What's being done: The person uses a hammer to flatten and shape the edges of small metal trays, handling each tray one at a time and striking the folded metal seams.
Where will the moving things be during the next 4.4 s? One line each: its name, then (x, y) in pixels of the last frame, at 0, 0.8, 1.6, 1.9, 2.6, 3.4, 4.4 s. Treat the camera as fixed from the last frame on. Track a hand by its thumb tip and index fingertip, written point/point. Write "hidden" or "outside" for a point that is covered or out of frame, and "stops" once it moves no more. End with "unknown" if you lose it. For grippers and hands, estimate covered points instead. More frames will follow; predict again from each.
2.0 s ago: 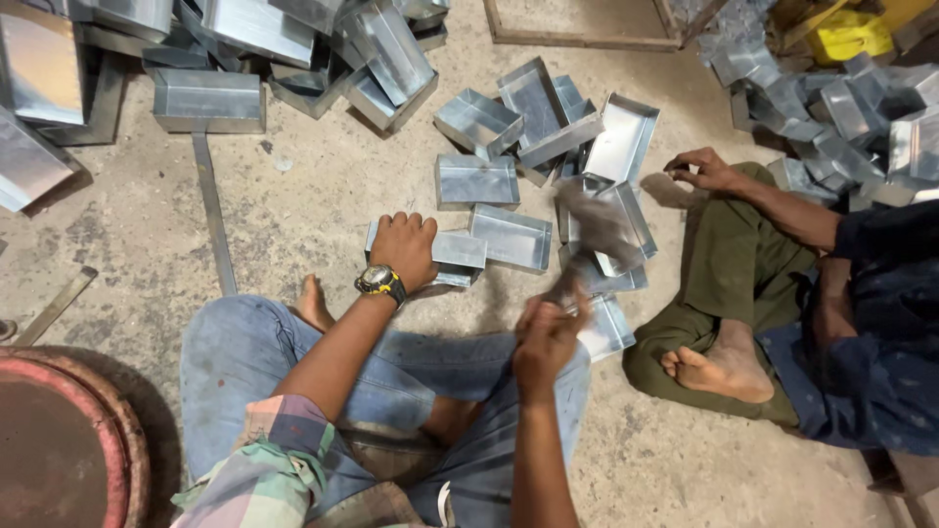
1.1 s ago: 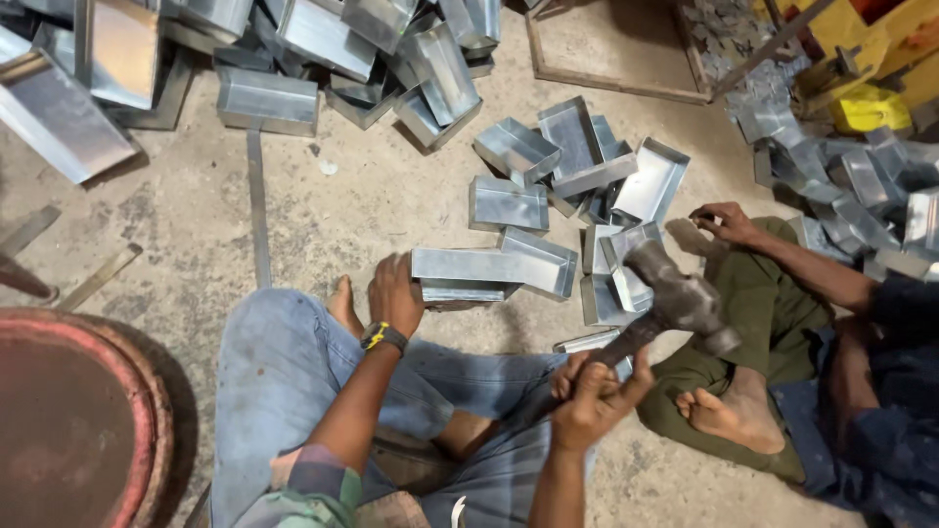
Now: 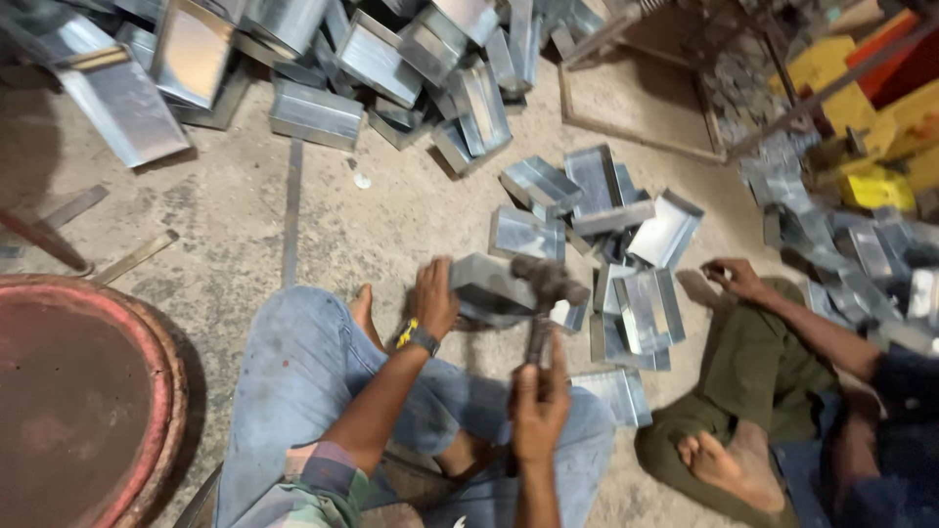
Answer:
ball-peen hammer: (540, 320) (596, 306) (770, 446) (578, 314) (677, 365) (508, 310) (683, 378)
small galvanized metal tray: (489, 286) (493, 287) (471, 290) (469, 291) (509, 286) (516, 291) (503, 291)
left hand: (456, 288)/(455, 265) (480, 285)/(488, 270) (467, 300)/(471, 282) (467, 288)/(471, 278) (471, 304)/(470, 275) (468, 304)/(465, 282) (451, 311)/(442, 286)
right hand: (526, 367)/(557, 331) (569, 347)/(591, 324) (674, 402)/(633, 375) (567, 357)/(580, 346) (627, 400)/(661, 382) (515, 353)/(530, 320) (587, 376)/(623, 361)

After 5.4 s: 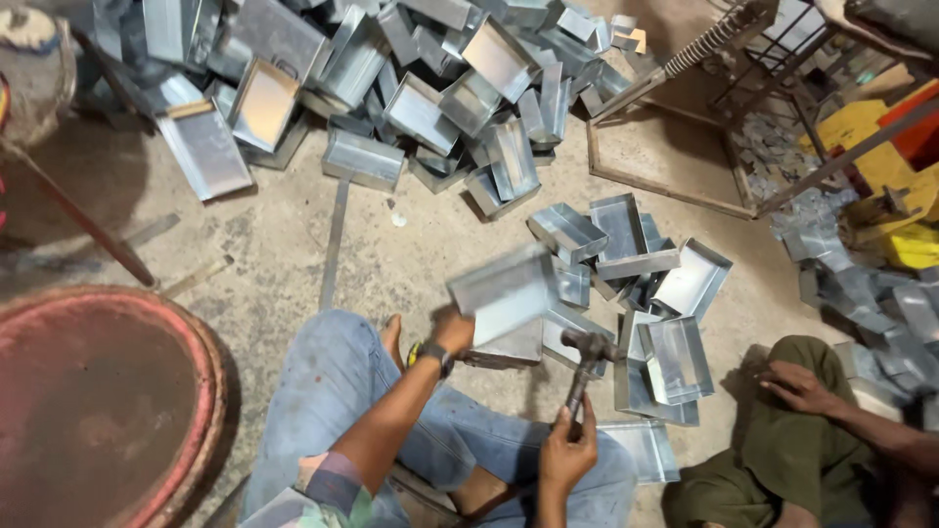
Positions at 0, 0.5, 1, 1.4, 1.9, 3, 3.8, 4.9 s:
ball-peen hammer: (581, 375) (606, 388) (607, 394) (607, 391) (606, 391) (595, 389) (583, 360) (564, 363)
small galvanized metal tray: (565, 336) (565, 336) (565, 336) (565, 336) (596, 332) (506, 321) stops
left hand: (490, 299)/(470, 290) (465, 154)/(445, 145) (477, 296)/(465, 300) (525, 313)/(520, 295) (577, 348)/(573, 349) (529, 374)/(556, 326) (520, 351)/(504, 318) (517, 354)/(505, 326)
right hand: (566, 408)/(586, 395) (585, 421)/(603, 410) (583, 418)/(600, 410) (580, 418)/(602, 412) (581, 419)/(610, 418) (568, 417)/(597, 407) (563, 396)/(583, 380) (555, 403)/(574, 382)

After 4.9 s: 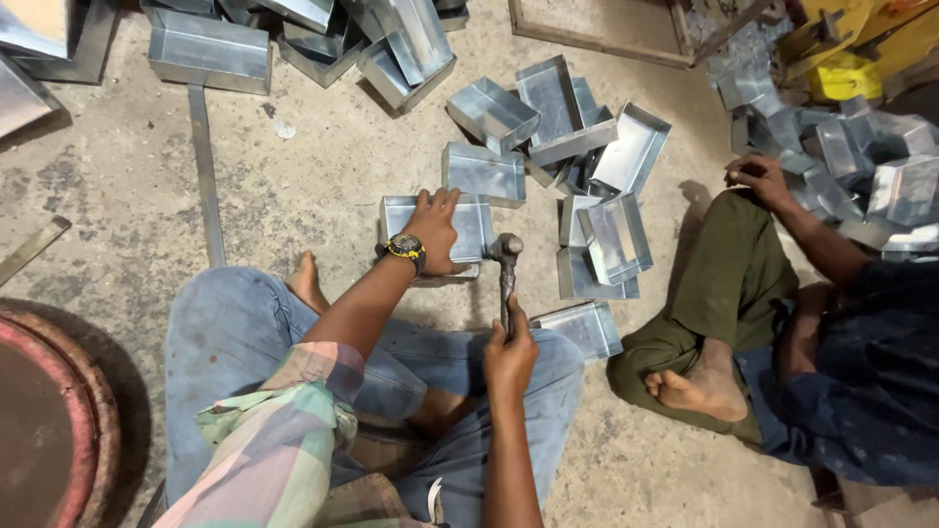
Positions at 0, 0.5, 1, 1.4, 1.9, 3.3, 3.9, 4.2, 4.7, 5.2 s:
ball-peen hammer: (508, 276) (523, 260) (530, 292) (534, 280) (519, 262) (549, 274) (504, 266) (522, 277) (539, 281) (523, 283)
small galvanized metal tray: (437, 229) (432, 262) (442, 261) (436, 232) (439, 216) (437, 227) (434, 239) (436, 248) stops
left hand: (456, 269)/(439, 240) (451, 306)/(433, 269) (429, 233)/(424, 237) (460, 248)/(431, 192) (458, 236)/(442, 178) (428, 217)/(434, 208) (435, 246)/(435, 221) (438, 241)/(439, 219) (440, 231)/(438, 222) (439, 233)/(438, 219)
right hand: (504, 320)/(520, 294) (505, 307)/(527, 282) (516, 328)/(537, 307) (520, 321)/(542, 298) (509, 314)/(526, 290) (533, 316)/(555, 294) (514, 311)/(532, 291) (510, 312)/(525, 290) (518, 324)/(536, 301) (513, 323)/(529, 300)

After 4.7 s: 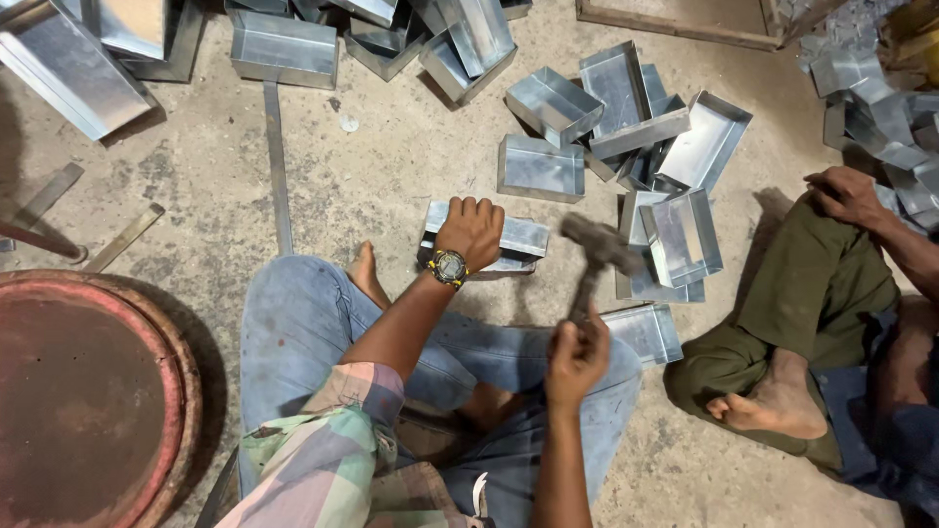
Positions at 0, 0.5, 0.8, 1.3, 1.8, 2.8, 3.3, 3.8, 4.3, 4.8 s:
ball-peen hammer: (588, 282) (571, 283) (652, 307) (554, 270) (574, 241) (525, 252) (529, 270) (497, 268) (642, 259) (549, 304)
small galvanized metal tray: (487, 238) (483, 241) (485, 239) (499, 238) (508, 238) (508, 229) (502, 235) (514, 238) (503, 238) (483, 232)
left hand: (489, 227)/(487, 218) (488, 229)/(488, 216) (432, 238)/(408, 201) (448, 254)/(436, 229) (454, 252)/(444, 230) (454, 245)/(449, 225) (458, 249)/(447, 224) (453, 253)/(444, 224) (485, 217)/(488, 208) (451, 232)/(443, 196)
right hand: (564, 323)/(584, 302) (559, 322)/(576, 301) (615, 354)/(649, 332) (531, 314)/(556, 288) (542, 310)/(582, 271) (521, 319)/(538, 289) (511, 315)/(530, 288) (498, 316)/(514, 289) (603, 320)/(637, 289) (552, 351)/(575, 321)

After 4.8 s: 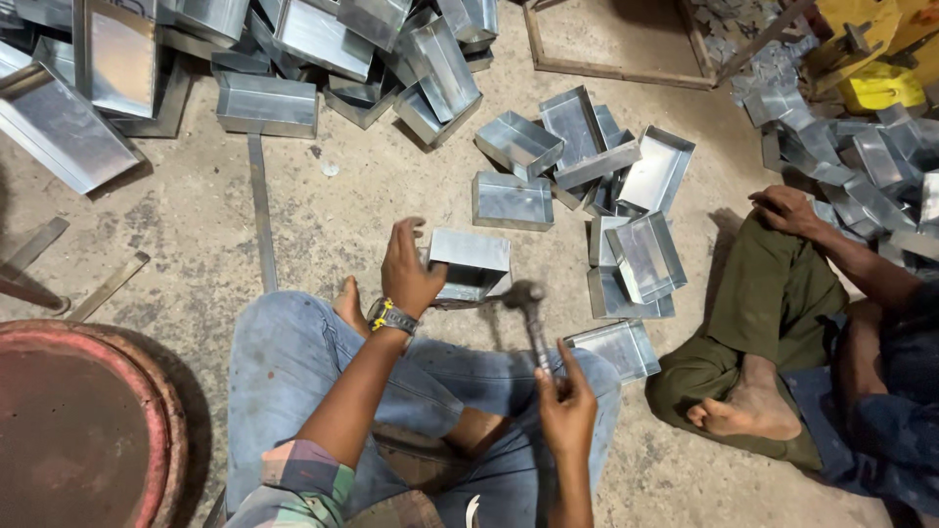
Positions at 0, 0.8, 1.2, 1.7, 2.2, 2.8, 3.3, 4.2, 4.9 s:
ball-peen hammer: (534, 327) (528, 298) (700, 312) (509, 267) (534, 253) (506, 277) (578, 303) (635, 297) (535, 271)
small galvanized metal tray: (468, 261) (452, 268) (508, 264) (510, 263) (511, 262) (506, 263) (460, 274) (483, 270) (510, 269)
left hand: (438, 263)/(429, 230) (457, 269)/(459, 257) (467, 282)/(462, 256) (468, 283)/(461, 261) (466, 281)/(462, 260) (462, 276)/(458, 255) (469, 276)/(473, 263) (431, 278)/(429, 258) (449, 279)/(443, 256)
right hand: (540, 372)/(560, 342) (532, 339)/(555, 314) (630, 349)/(711, 330) (529, 315)/(539, 266) (517, 304)/(534, 260) (514, 330)/(526, 289) (554, 348)/(587, 318) (567, 354)/(618, 331) (516, 317)/(536, 279)

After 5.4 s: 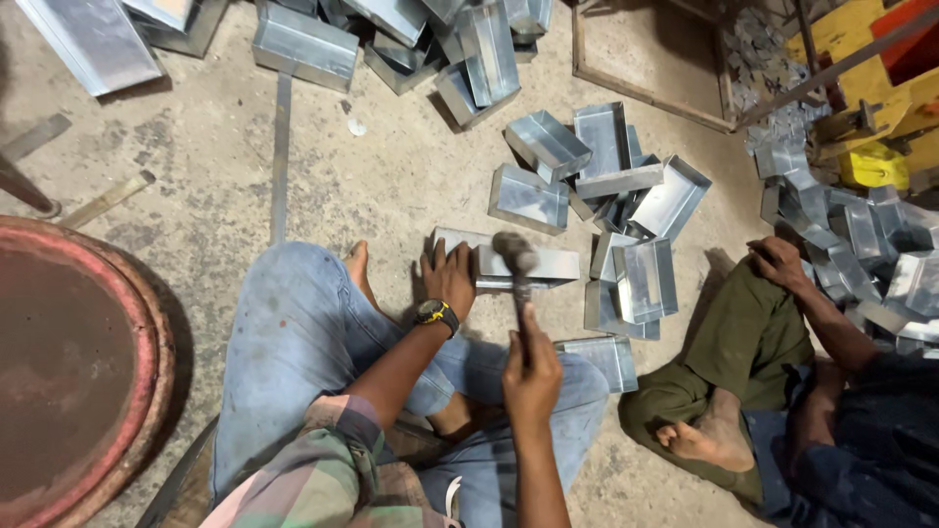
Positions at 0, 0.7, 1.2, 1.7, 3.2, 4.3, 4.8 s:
ball-peen hammer: (521, 287) (516, 294) (539, 296) (528, 300) (535, 319) (591, 334) (595, 331)
small galvanized metal tray: (528, 265) (530, 272) (487, 246) (462, 234) hidden hidden hidden
left hand: (466, 262)/(463, 241) (466, 273)/(465, 245) (465, 278)/(463, 285) (459, 269)/(462, 301) (436, 110)/(407, 82) (557, 353)/(569, 349) (560, 329)/(560, 326)
right hand: (515, 336)/(530, 301) (514, 338)/(531, 313) (521, 341)/(541, 320) (514, 340)/(531, 316) (525, 355)/(541, 332) (566, 361)/(587, 349) (570, 361)/(593, 350)

